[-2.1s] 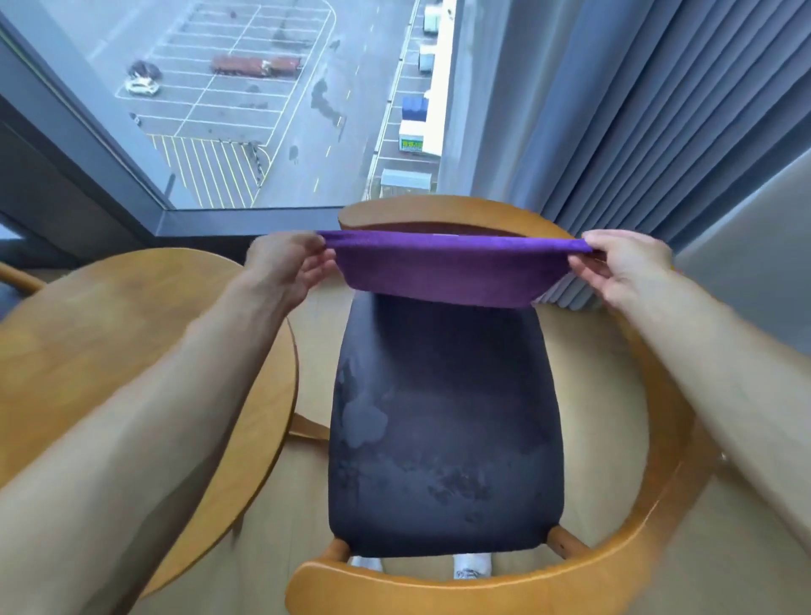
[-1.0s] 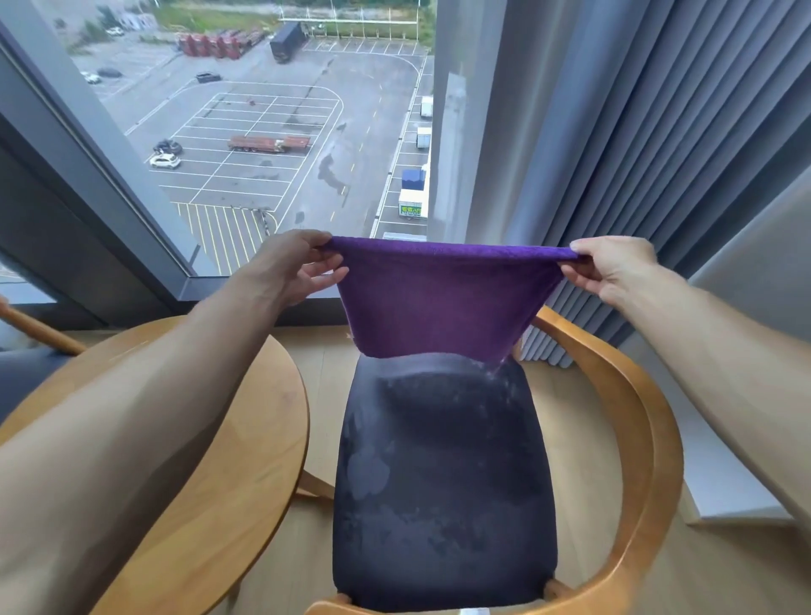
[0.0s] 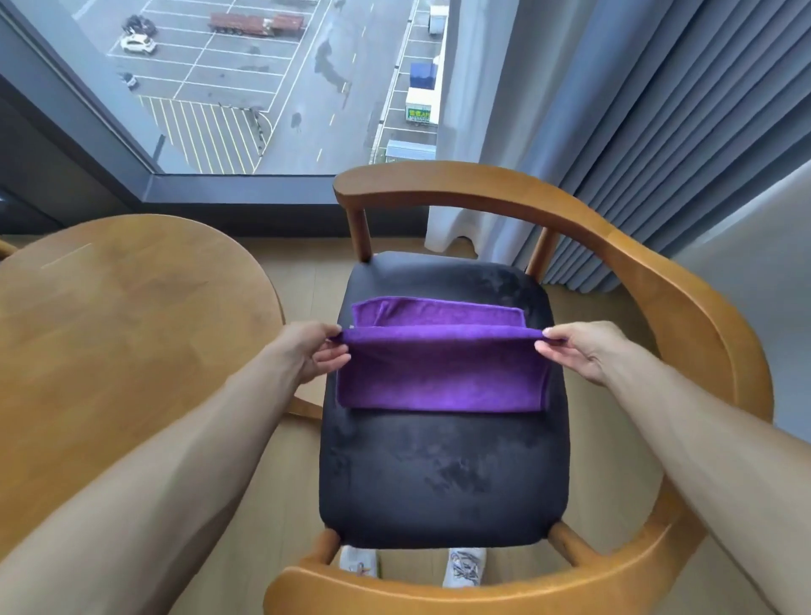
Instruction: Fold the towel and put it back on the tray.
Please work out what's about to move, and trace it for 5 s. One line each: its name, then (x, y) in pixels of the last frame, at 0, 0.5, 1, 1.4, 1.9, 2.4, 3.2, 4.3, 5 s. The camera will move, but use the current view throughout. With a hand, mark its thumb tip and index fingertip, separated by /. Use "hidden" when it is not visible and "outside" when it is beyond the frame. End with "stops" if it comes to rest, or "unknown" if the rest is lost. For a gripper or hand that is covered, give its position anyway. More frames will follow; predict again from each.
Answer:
purple towel: (442, 358) (442, 352) (443, 351) (440, 365) (449, 363) (503, 360) (475, 388) (481, 336) hidden
left hand: (339, 336)/(342, 339) (353, 313)/(346, 309) (380, 350)/(359, 364) (372, 376)/(359, 377) (378, 358)/(366, 352) (545, 362)/(538, 360) (447, 407)/(436, 410) (456, 301)/(464, 306) unknown
right hand: (543, 341)/(548, 339) (524, 331)/(545, 310) (511, 379)/(525, 385) (514, 399)/(521, 398) (412, 404)/(399, 426) (547, 408)/(530, 401) (516, 408)/(526, 409) (535, 319)/(543, 312) unknown

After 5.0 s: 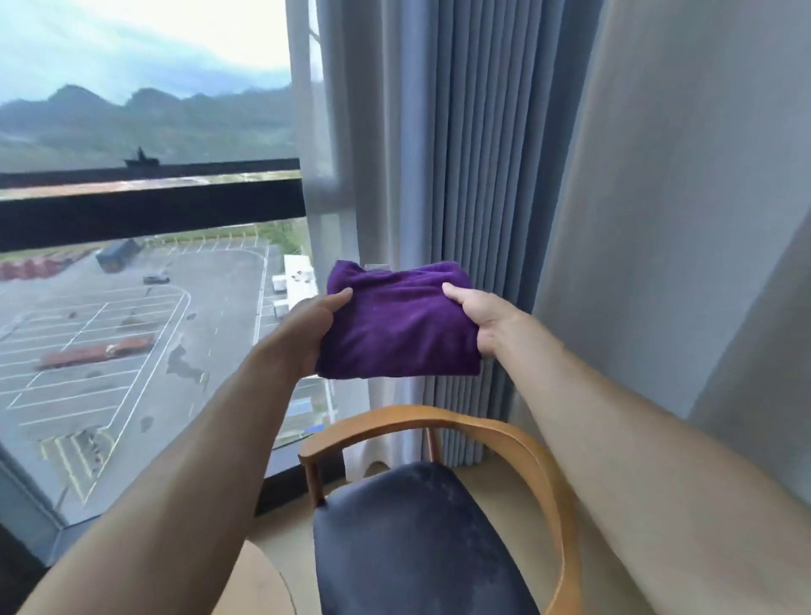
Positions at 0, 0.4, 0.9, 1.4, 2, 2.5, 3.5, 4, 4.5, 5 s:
purple towel: (399, 322) (588, 387) hidden hidden hidden hidden hidden hidden hidden hidden
left hand: (355, 294)/(361, 306) (529, 340)/(530, 359) unknown
right hand: (436, 287)/(431, 302) (691, 345)/(654, 363) unknown

